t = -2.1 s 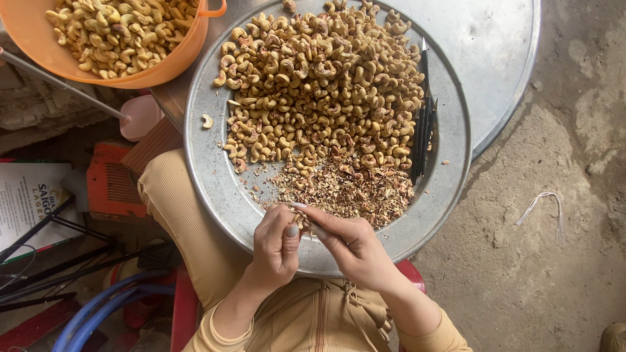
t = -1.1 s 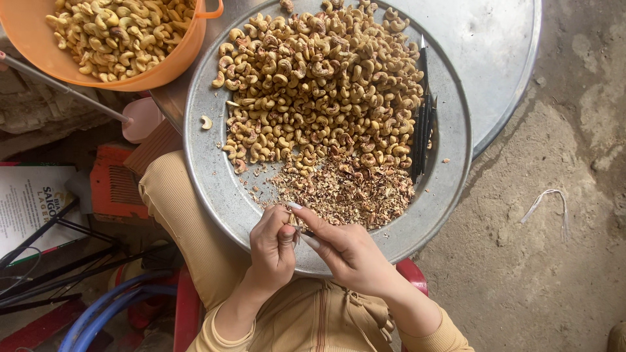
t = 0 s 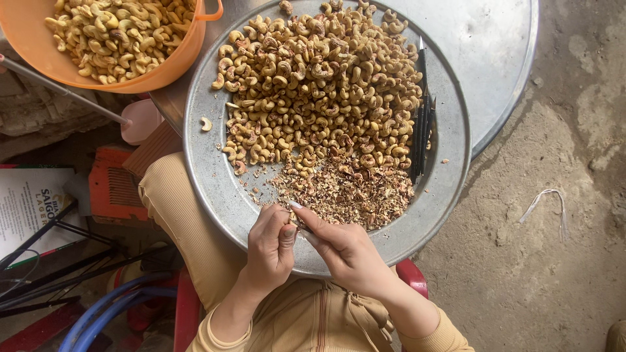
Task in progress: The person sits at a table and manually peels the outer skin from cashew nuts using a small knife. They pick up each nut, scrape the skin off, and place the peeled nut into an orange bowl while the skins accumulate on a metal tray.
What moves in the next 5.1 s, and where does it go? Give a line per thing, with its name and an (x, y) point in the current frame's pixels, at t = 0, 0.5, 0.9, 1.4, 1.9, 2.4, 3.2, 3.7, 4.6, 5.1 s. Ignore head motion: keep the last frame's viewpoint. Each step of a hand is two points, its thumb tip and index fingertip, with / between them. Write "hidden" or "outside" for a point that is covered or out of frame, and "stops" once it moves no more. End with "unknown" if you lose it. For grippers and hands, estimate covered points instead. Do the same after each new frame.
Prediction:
small peeling knife: (302, 228) (306, 225) (305, 227) (303, 230) (343, 200) (346, 206) (341, 204) (344, 204) (335, 202) (319, 209)
cashew nut: (291, 217) (291, 215) (296, 219) (292, 217) (263, 214) hidden hidden hidden hidden hidden
cashew nut: hidden hidden hidden hidden hidden hidden hidden (299, 161) (292, 175) (299, 194)
left hand: (288, 229)/(290, 233) (288, 224)/(293, 233) (290, 224)/(291, 239) (286, 225)/(292, 228) (258, 206)/(272, 220) (297, 170)/(292, 155) (294, 155)/(298, 168) (298, 158)/(303, 164) (292, 174)/(302, 173) (297, 193)/(302, 193)
right hand: (309, 239)/(296, 208) (312, 238)/(299, 206) (313, 235)/(300, 211) (310, 239)/(299, 208) (341, 214)/(337, 183) (346, 216)/(336, 189) (341, 214)/(332, 187) (345, 215)/(335, 187) (332, 211)/(332, 175) (323, 221)/(314, 188)

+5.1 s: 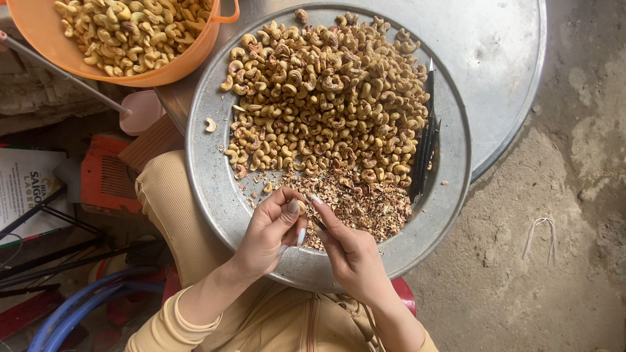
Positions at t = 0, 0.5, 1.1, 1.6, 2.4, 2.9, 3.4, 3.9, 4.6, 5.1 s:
small peeling knife: (319, 224) (316, 223) (313, 224) (327, 228) (324, 224) (319, 226) (295, 229) (297, 228) (332, 228) (320, 227)
cashew nut: (300, 206) (302, 213) (301, 213) (285, 204) (275, 213) hidden hidden hidden hidden hidden
cashew nut: hidden hidden hidden hidden hidden (261, 198) (276, 214) (280, 218) hidden hidden
cashew nut: hidden hidden hidden hidden hidden hidden hidden hidden (270, 187) (281, 203)
left hand: (298, 206)/(303, 205) (301, 214)/(300, 215) (299, 215)/(298, 214) (283, 199)/(288, 207) (273, 191)/(285, 216) (258, 194)/(270, 199) (273, 220)/(282, 211) (277, 220)/(287, 219) (264, 191)/(260, 172) (277, 202)/(289, 200)
right hand: (322, 236)/(316, 202) (319, 237)/(314, 204) (317, 240)/(313, 207) (325, 242)/(325, 206) (320, 237)/(315, 203) (316, 237)/(315, 200) (302, 241)/(308, 194) (304, 238)/(306, 193) (327, 236)/(333, 193) (318, 238)/(314, 204)

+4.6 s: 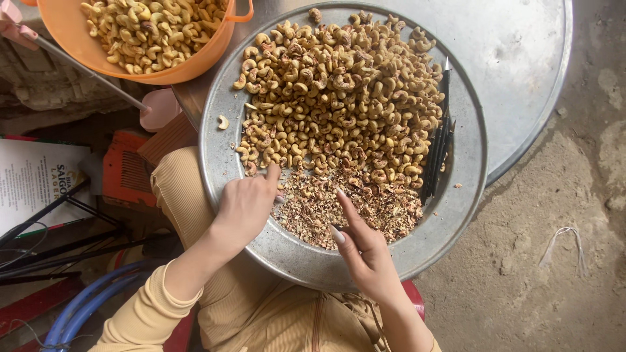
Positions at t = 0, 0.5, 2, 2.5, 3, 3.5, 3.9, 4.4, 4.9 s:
small peeling knife: (338, 227) (327, 226) (309, 221) (309, 222) (356, 212) (355, 219) (339, 225) (353, 220) (352, 222)
cashew nut: (280, 185) (289, 200) (300, 214) (300, 211) hidden hidden hidden hidden hidden
left hand: (274, 189)/(269, 170) (284, 199)/(297, 198) (299, 215)/(309, 208) (299, 216)/(306, 212) (304, 189)/(312, 196) (307, 196)/(308, 191) (304, 195)/(306, 195) (286, 187)/(292, 165) unknown
right hand: (333, 235)/(341, 192) (325, 236)/(322, 202) (313, 238)/(307, 203) (320, 236)/(306, 205) (353, 227)/(351, 194) (351, 229)/(349, 196) (335, 235)/(331, 199) (349, 230)/(351, 194) (351, 230)/(350, 196)

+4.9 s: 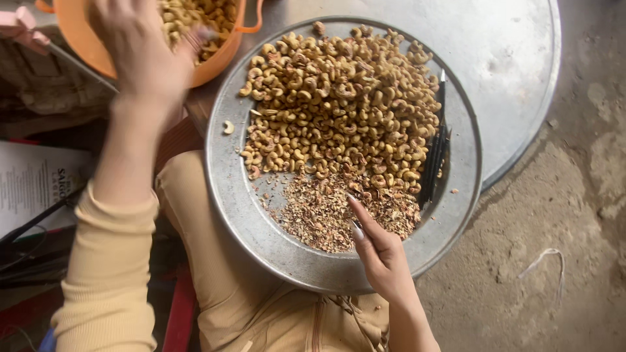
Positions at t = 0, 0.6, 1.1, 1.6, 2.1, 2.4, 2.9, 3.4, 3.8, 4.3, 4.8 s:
small peeling knife: (356, 223) (362, 227) (357, 224) (371, 222) (342, 229) (332, 230) (331, 226) (327, 228) (328, 230) (325, 224) (324, 225)
cashew nut: hidden hidden hidden hidden (327, 215) (322, 219) (320, 218) (315, 221) (318, 219) (316, 216) (314, 216)
right hand: (355, 231)/(355, 198) (360, 235)/(358, 204) (355, 235)/(352, 203) (372, 232)/(367, 201) (348, 242)/(341, 212) (336, 242)/(327, 212) (341, 234)/(329, 214) (335, 238)/(323, 214) (330, 241)/(322, 211) stops

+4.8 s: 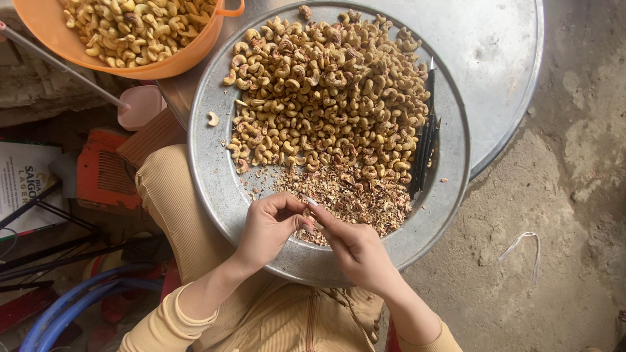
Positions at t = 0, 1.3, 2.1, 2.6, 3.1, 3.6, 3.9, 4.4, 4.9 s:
small peeling knife: (317, 221) (307, 229) (310, 227) (309, 225) (305, 229) (307, 230) (308, 226) (303, 229) (305, 222)
cashew nut: (306, 212) (294, 209) (287, 207) (299, 217) (295, 218) (294, 217) (292, 217) (293, 213) (299, 211)
left hand: (313, 220)/(306, 218) (292, 211)/(296, 205) (287, 212)/(296, 200) (301, 222)/(305, 211) (296, 220)/(306, 215) (293, 217)/(305, 215) (292, 218)/(305, 214) (293, 215)/(297, 206) (298, 218)/(298, 209)
right hand: (323, 234)/(310, 206) (311, 245)/(301, 210) (317, 240)/(319, 199) (312, 239)/(312, 202) (309, 243)/(306, 206) (309, 242)/(305, 204) (308, 239)/(304, 201) stops

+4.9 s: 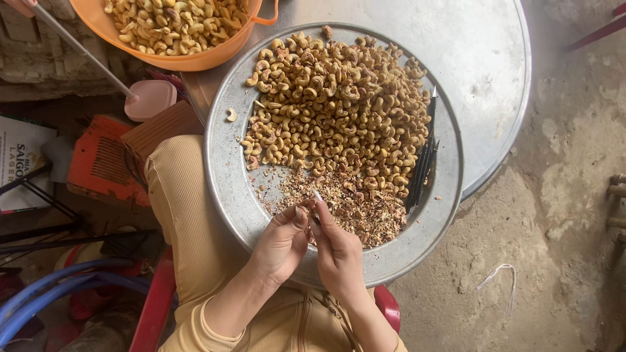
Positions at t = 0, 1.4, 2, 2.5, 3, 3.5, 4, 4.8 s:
left hand: (304, 215)/(305, 207) (304, 216)/(307, 206) (305, 213)/(310, 204) (303, 213)/(310, 206) (303, 212)/(312, 207) (301, 213)/(317, 212) stops

